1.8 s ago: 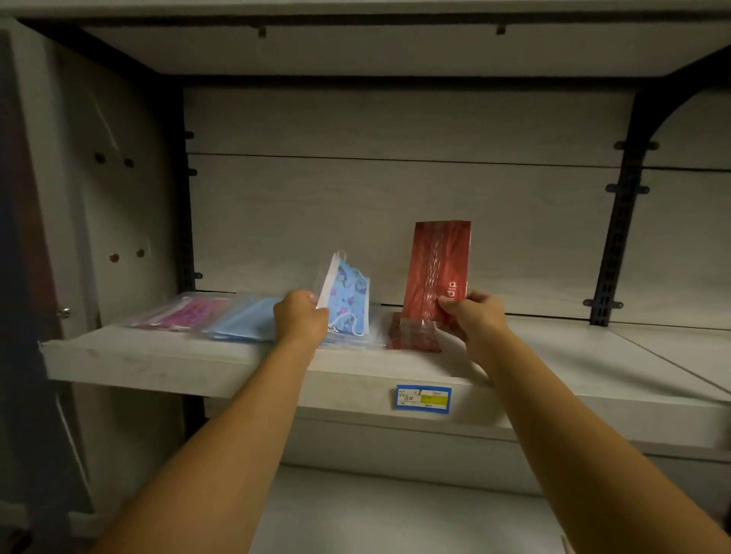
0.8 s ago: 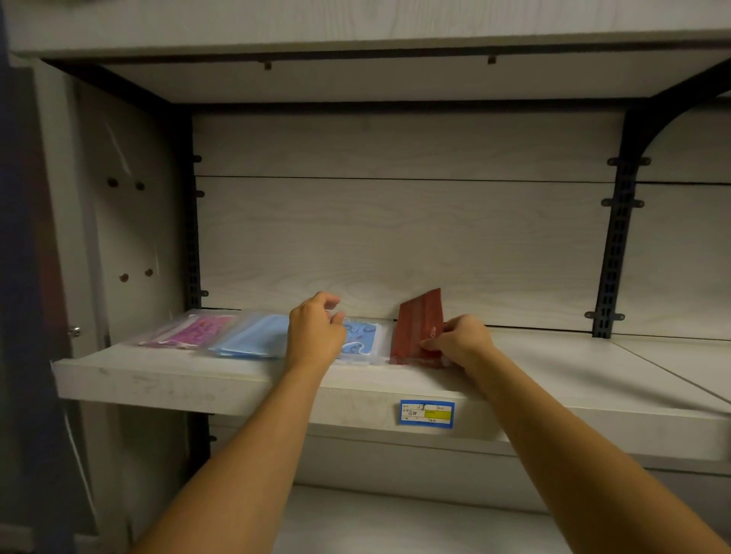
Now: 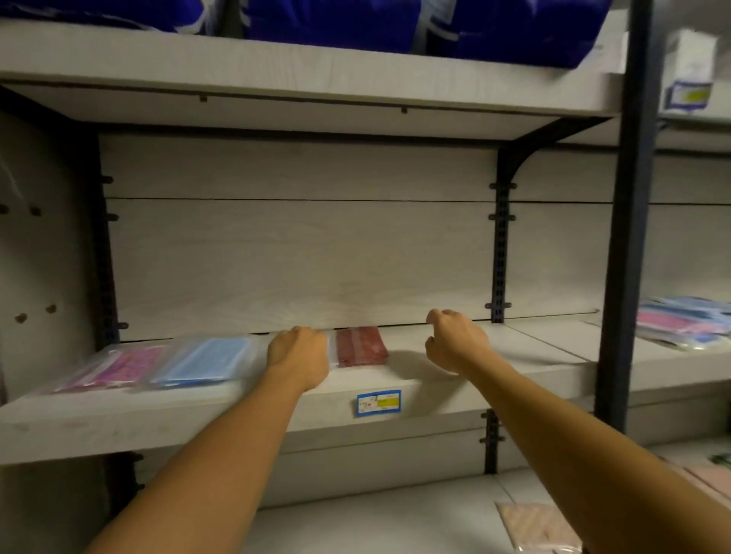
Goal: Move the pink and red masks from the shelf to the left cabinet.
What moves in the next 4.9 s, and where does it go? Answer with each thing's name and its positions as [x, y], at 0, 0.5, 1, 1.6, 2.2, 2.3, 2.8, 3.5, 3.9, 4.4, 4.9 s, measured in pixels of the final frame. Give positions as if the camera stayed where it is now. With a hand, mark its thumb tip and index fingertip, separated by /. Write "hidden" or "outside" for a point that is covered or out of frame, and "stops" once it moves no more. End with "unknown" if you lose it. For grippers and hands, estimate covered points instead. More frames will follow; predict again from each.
pink patterned mask in clear bag: [668, 321] [668, 321] [668, 321] [668, 321] [668, 321] [668, 321] [668, 321] [634, 316] [645, 291] [677, 281] [684, 312]
red mask in clear wrapper: hidden hidden hidden outside outside outside outside outside outside [699, 255] [683, 287]
left hand: [314, 347]/[314, 341] [409, 344]/[400, 343] [535, 383]/[515, 380] [690, 360]/[662, 356] [643, 315]/[633, 325] [641, 315]/[630, 323] [667, 319]/[640, 328] [629, 321]/[607, 311] [635, 296]/[620, 285] [655, 292]/[660, 284] [675, 327]/[639, 316]
right hand: [434, 337]/[431, 319] [543, 359]/[531, 337] [679, 389]/[665, 363] outside outside outside outside outside outside [723, 273]/[723, 266] [720, 307]/[722, 302]

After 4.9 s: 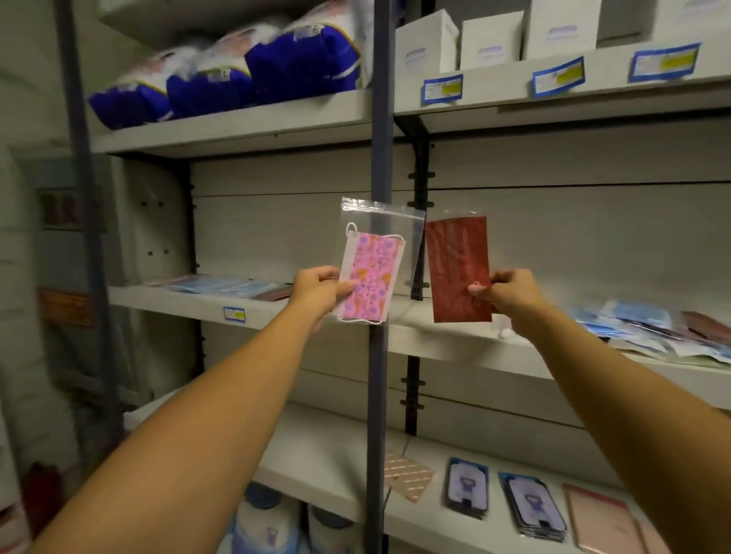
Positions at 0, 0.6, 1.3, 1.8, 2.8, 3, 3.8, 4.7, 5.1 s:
pink patterned mask in clear bag: [370, 278] [234, 303] [183, 269] [161, 268] [154, 257] [169, 264] [204, 288] [195, 286] [195, 286]
red mask in clear wrapper: [458, 268] [325, 290] [263, 255] [230, 252] [204, 244] [209, 245] [227, 248] [284, 278] [280, 288]
left hand: [355, 287]/[346, 278] [208, 315]/[205, 309] [161, 274]/[159, 269] [136, 273]/[136, 269] [128, 258]/[125, 254] [142, 264]/[140, 261] [172, 274]/[166, 277] [206, 264]/[209, 265] [208, 264]/[211, 266]
right hand: [469, 288]/[473, 283] [328, 305]/[337, 300] [265, 267]/[271, 263] [231, 263]/[237, 261] [204, 253]/[206, 249] [208, 253]/[209, 249] [225, 256]/[226, 254] [284, 282]/[288, 282] [277, 291]/[284, 293]

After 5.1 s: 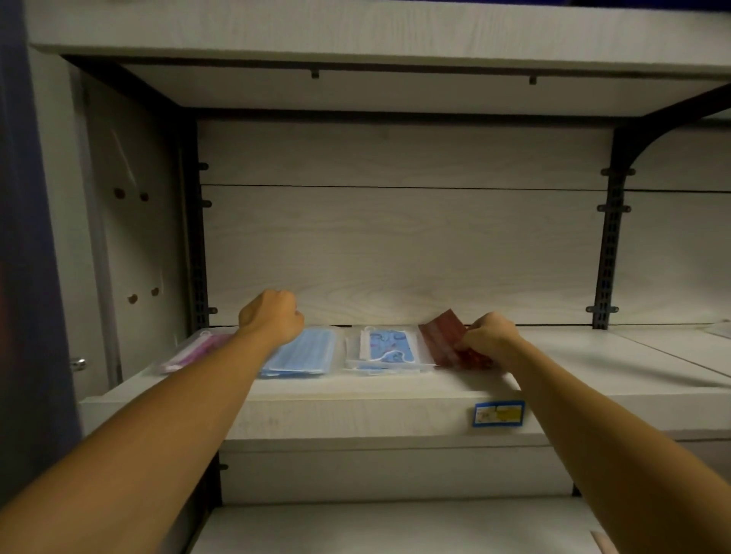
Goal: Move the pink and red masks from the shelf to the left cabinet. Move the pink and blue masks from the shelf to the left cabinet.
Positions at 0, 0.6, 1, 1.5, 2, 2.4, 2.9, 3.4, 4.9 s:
left hand: [292, 311]/[290, 312] [287, 318]/[284, 316] [282, 317]/[280, 313] [305, 309]/[305, 308] [401, 337]/[400, 336] [499, 357]/[494, 356] [715, 389]/[694, 388] outside outside
right hand: [458, 346]/[467, 347] [452, 350]/[466, 343] [454, 349]/[465, 349] [478, 336]/[484, 315] [567, 369]/[570, 353] [688, 393]/[683, 370] outside outside outside

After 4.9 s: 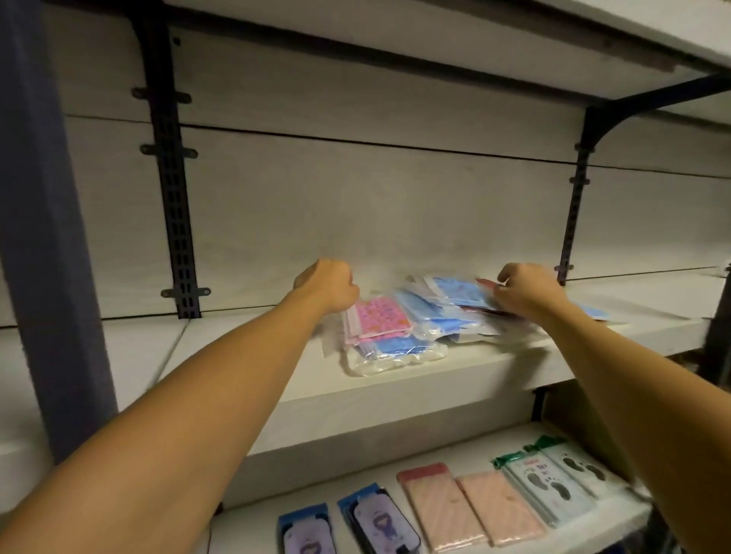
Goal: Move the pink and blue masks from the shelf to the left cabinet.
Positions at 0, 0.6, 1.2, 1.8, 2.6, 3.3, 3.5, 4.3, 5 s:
pink patterned mask in clear bag: [377, 319] [377, 319] [368, 321] [348, 318] [360, 311] [341, 295] [263, 312] hidden hidden
blue patterned mask in clear bag: [460, 292] [456, 290] [456, 288] [455, 285] [454, 283] [430, 224] [391, 227] outside outside
left hand: [349, 286]/[345, 288] [362, 305]/[350, 304] [356, 312]/[339, 317] [341, 299]/[324, 282] [339, 290]/[336, 289] [283, 258]/[273, 242] [160, 260]/[146, 237] unknown
right hand: [490, 283]/[501, 287] [456, 281]/[470, 295] [457, 281]/[468, 270] [471, 285]/[470, 261] [463, 274]/[464, 279] [433, 237]/[451, 231] [404, 234]/[408, 231] outside/[34, 390] outside

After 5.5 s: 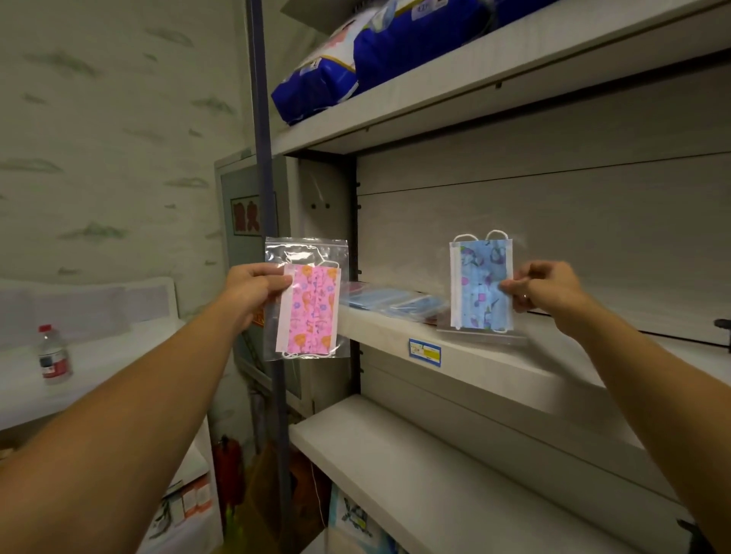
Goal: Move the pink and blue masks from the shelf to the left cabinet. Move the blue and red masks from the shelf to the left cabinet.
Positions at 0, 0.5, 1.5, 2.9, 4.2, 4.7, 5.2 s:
pink patterned mask in clear bag: [310, 308] [276, 294] [311, 261] [335, 289] stops
blue patterned mask in clear bag: [481, 284] [444, 265] [419, 252] [429, 304] hidden [424, 305] [424, 305]
left hand: [290, 284]/[287, 279] [269, 275]/[268, 269] [313, 248]/[311, 243] [348, 273]/[345, 265] [412, 294]/[415, 296] [487, 324]/[499, 317] [540, 347]/[559, 335]
right hand: [504, 288]/[517, 284] [456, 268]/[464, 264] [424, 253]/[430, 252] [432, 302]/[445, 303] [522, 342]/[545, 324] [674, 403]/[700, 387] outside

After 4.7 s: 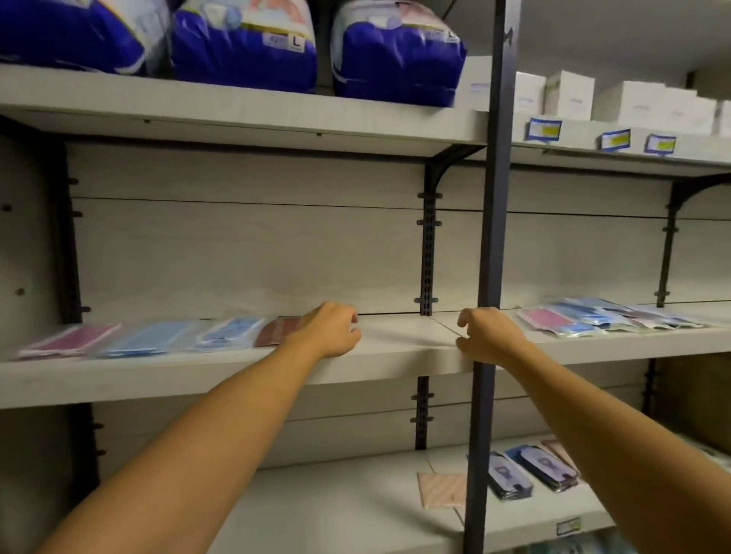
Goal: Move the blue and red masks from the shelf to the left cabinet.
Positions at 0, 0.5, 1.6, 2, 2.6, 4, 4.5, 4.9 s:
blue patterned mask in clear bag: [594, 304] [594, 304] [594, 304] [594, 304] [594, 304] [575, 296] [601, 311] [573, 348]
red mask in clear wrapper: [645, 310] [645, 310] [645, 310] [645, 310] [645, 310] [637, 279] [637, 288] [567, 302]
left hand: [354, 326]/[353, 319] [391, 332]/[391, 322] [548, 326]/[533, 327] [553, 305]/[545, 306] [576, 296]/[564, 302] [578, 292]/[560, 284] [600, 314]/[588, 309] [562, 357]/[550, 354]
right hand: [459, 340]/[462, 329] [502, 347]/[504, 334] [654, 350]/[649, 340] [662, 314]/[660, 305] [651, 304]/[651, 300] [625, 283]/[628, 277] [633, 297]/[635, 287] [582, 314]/[573, 303]

